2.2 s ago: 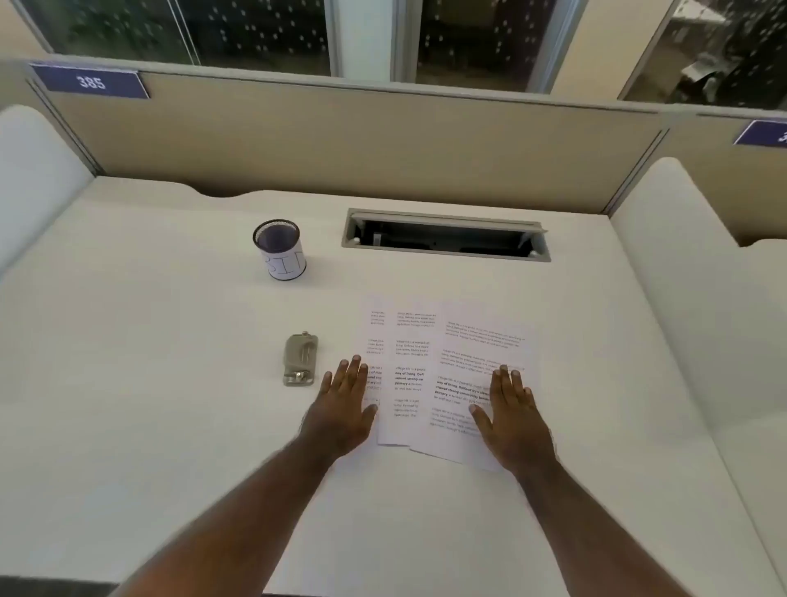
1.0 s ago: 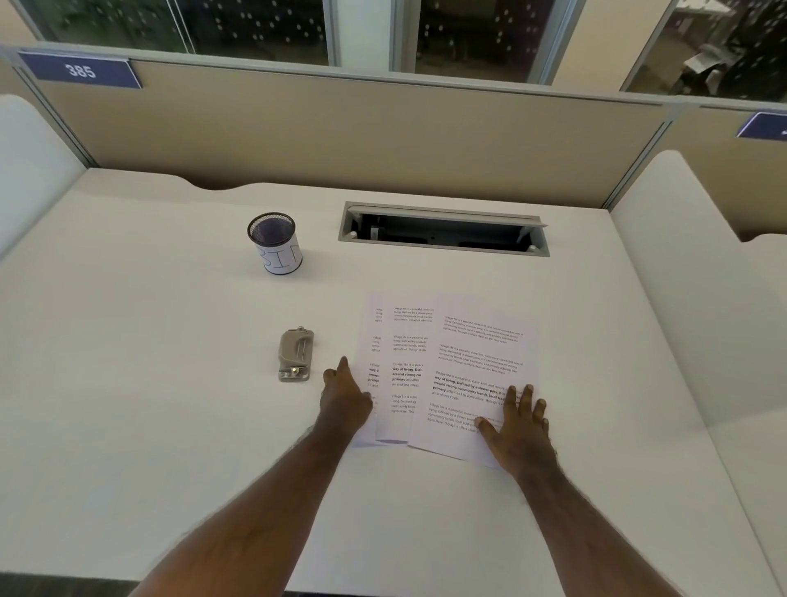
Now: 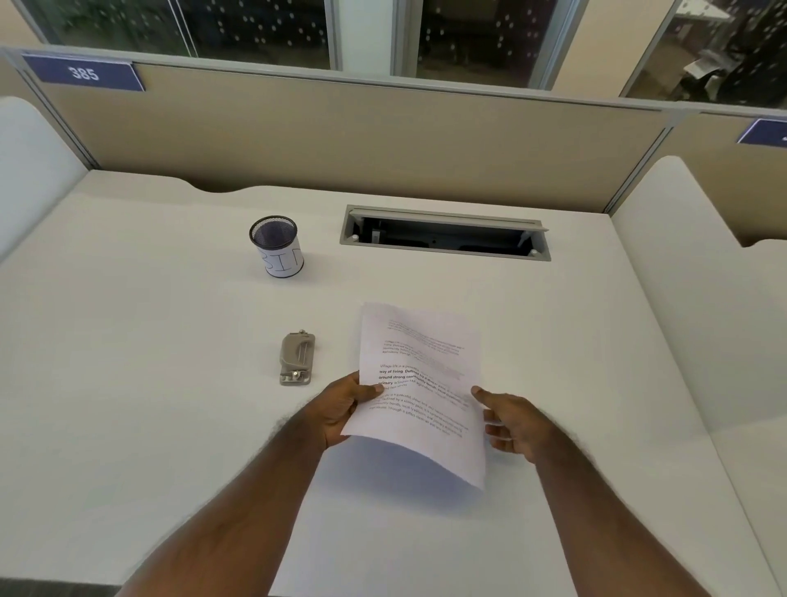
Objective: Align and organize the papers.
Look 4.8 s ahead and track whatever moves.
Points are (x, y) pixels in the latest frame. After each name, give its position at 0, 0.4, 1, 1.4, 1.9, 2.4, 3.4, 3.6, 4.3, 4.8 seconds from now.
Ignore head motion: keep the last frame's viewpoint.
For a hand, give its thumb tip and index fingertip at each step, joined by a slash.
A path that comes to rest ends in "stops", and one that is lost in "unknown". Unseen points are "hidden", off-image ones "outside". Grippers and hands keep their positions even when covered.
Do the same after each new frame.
stack of printed paper sheets: (419, 386) (432, 395) (443, 308) (436, 327) (435, 330) (426, 327) (426, 346) (420, 330) (438, 306) (435, 334)
left hand: (387, 395)/(394, 380) (385, 399)/(394, 378) (401, 305)/(401, 282) (401, 328)/(399, 306) (399, 332)/(397, 325) (380, 331)/(379, 320) (360, 353)/(355, 345) (371, 351)/(369, 337) (388, 308)/(394, 295) (387, 332)/(388, 324)
right hand: (471, 390)/(476, 405) (471, 398)/(467, 384) (488, 335)/(485, 321) (465, 339)/(470, 320) (463, 344)/(466, 336) (478, 374)/(476, 354) (491, 362)/(496, 349) (467, 370)/(473, 378) (480, 336)/(477, 322) (475, 350)/(473, 342)

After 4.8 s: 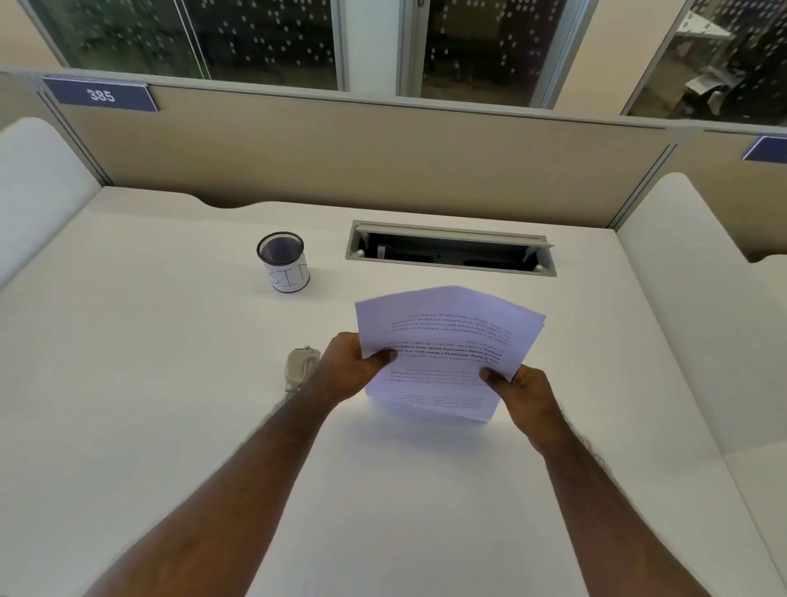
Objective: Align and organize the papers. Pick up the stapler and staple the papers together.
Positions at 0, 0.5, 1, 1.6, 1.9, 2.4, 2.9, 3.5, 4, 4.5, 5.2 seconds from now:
stack of printed paper sheets: (440, 352) (441, 343) (427, 344) (437, 365) (434, 364) (418, 349) (423, 375) (404, 381) (405, 382) (403, 385) (401, 387)
metal hole punch (stapler): (301, 369) (301, 369) (301, 369) (301, 369) (301, 369) (301, 369) (301, 369) (315, 364) (323, 364) (340, 369) (342, 372)
left hand: (392, 349)/(394, 341) (391, 342)/(392, 339) (385, 355)/(385, 344) (360, 367)/(359, 354) (354, 373)/(348, 365) (372, 395)/(369, 378) (284, 373)/(286, 371) (318, 365)/(313, 370) (324, 363)/(323, 367) (343, 371)/(340, 372) (346, 377)/(342, 371)
right hand: (481, 368)/(479, 360) (481, 365)/(479, 358) (474, 390)/(473, 373) (506, 383)/(506, 372) (503, 376)/(503, 371) (454, 374)/(446, 372) (449, 388)/(448, 382) (432, 388)/(431, 386) stops

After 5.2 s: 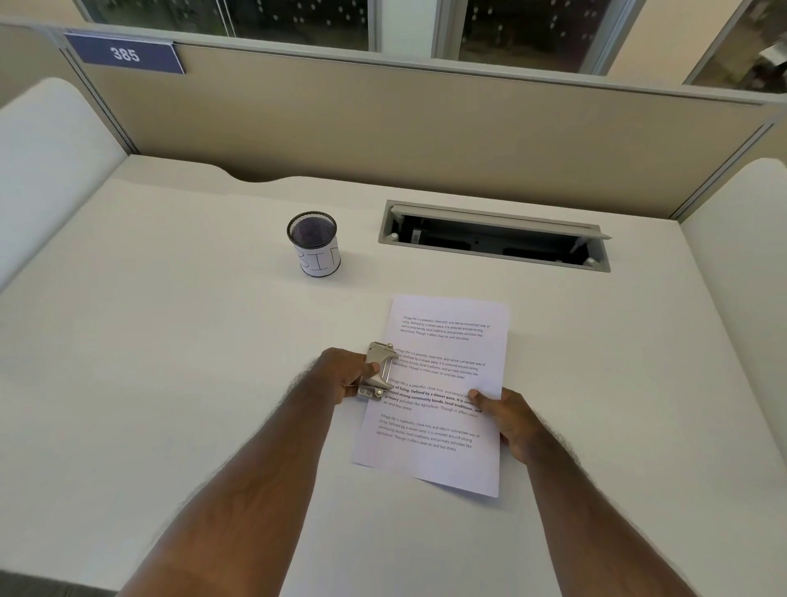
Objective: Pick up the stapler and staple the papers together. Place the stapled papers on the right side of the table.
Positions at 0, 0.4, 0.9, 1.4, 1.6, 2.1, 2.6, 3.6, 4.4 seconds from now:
stack of printed paper sheets: (437, 386) (436, 385) (437, 388) (447, 393) (453, 392) (498, 361) (533, 350) (567, 358) (600, 359)
metal hole punch (stapler): (378, 370) (377, 371) (374, 368) (330, 361) stops
left hand: (379, 372)/(375, 367) (376, 371)/(373, 369) (375, 366)/(367, 368) (328, 356)/(319, 366) (324, 355)/(319, 361) (435, 347)/(422, 319) (462, 342)/(470, 334) (501, 347)/(523, 336) (540, 343)/(553, 336)
right hand: (466, 393)/(465, 389) (466, 393)/(465, 390) (468, 395)/(466, 391) (478, 401)/(475, 395) (486, 402)/(482, 394) (539, 377)/(530, 362) (565, 375)/(568, 372) (628, 375)/(619, 367) (657, 374)/(650, 366)

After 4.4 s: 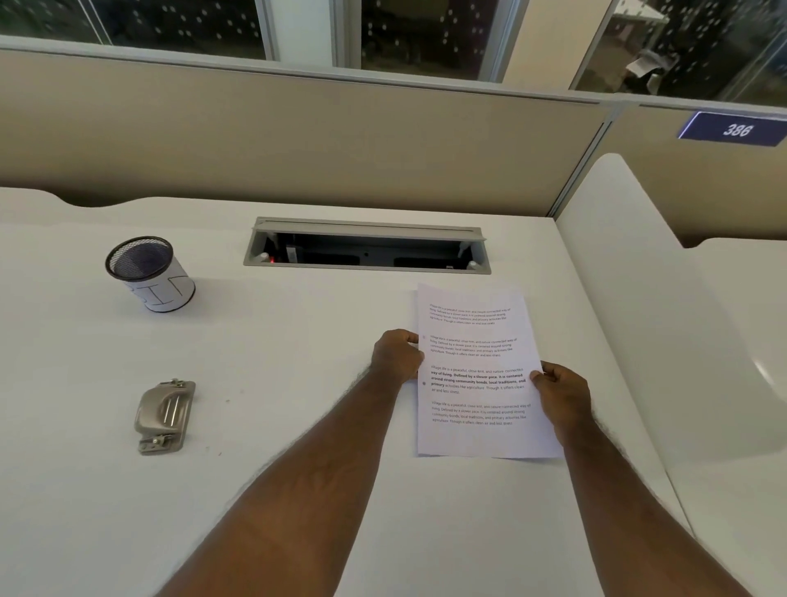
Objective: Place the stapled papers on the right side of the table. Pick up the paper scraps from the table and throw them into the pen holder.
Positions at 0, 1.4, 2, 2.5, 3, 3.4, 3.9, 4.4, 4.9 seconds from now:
left hand: (416, 358)/(428, 349) (219, 456)/(211, 403) (203, 460)/(211, 448) (211, 454)/(211, 437) (202, 444)/(208, 450) (191, 497)/(196, 482) (119, 355)/(133, 360) (105, 264)/(120, 271) (100, 253)/(118, 248)
right hand: (535, 375)/(530, 367) (310, 421)/(313, 396) (241, 413)/(240, 395) (236, 406)/(233, 398) (228, 392)/(234, 395) (237, 394)/(240, 397) (233, 334)/(235, 347) (148, 252)/(155, 269) (142, 250)/(137, 255)

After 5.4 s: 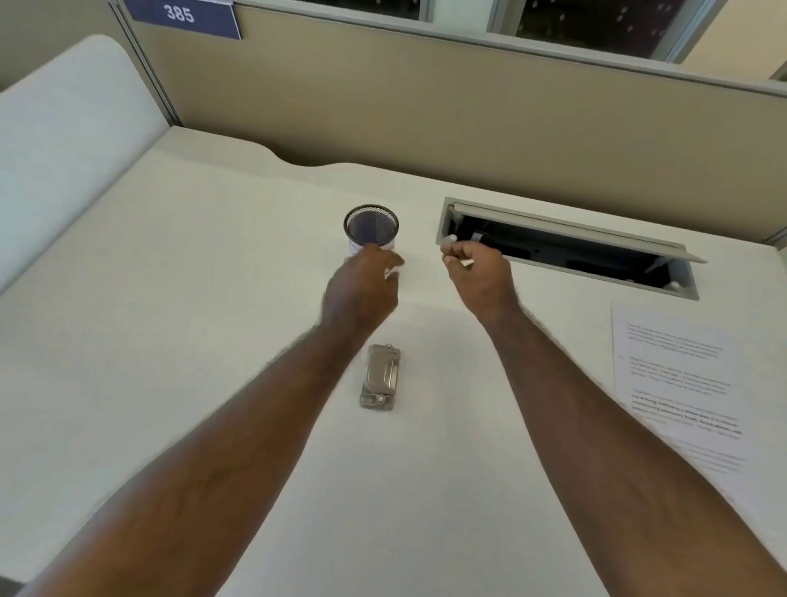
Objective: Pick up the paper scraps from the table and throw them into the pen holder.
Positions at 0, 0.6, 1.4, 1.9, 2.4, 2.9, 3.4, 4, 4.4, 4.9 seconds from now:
left hand: (392, 270)/(399, 260) (418, 430)/(417, 415) (413, 414)/(416, 416) (416, 411)/(415, 412) (409, 391)/(407, 399) (399, 385)/(401, 399) (406, 406)/(411, 408) (410, 399)/(413, 397) (363, 280)/(364, 292) (356, 217)/(361, 220)
right hand: (450, 258)/(442, 252) (454, 391)/(448, 369) (455, 365)/(449, 365) (463, 355)/(465, 372) (461, 363)/(465, 376) (449, 365)/(449, 370) (450, 369)/(446, 369) (453, 366)/(458, 377) (459, 295)/(457, 306) (392, 214)/(387, 228)

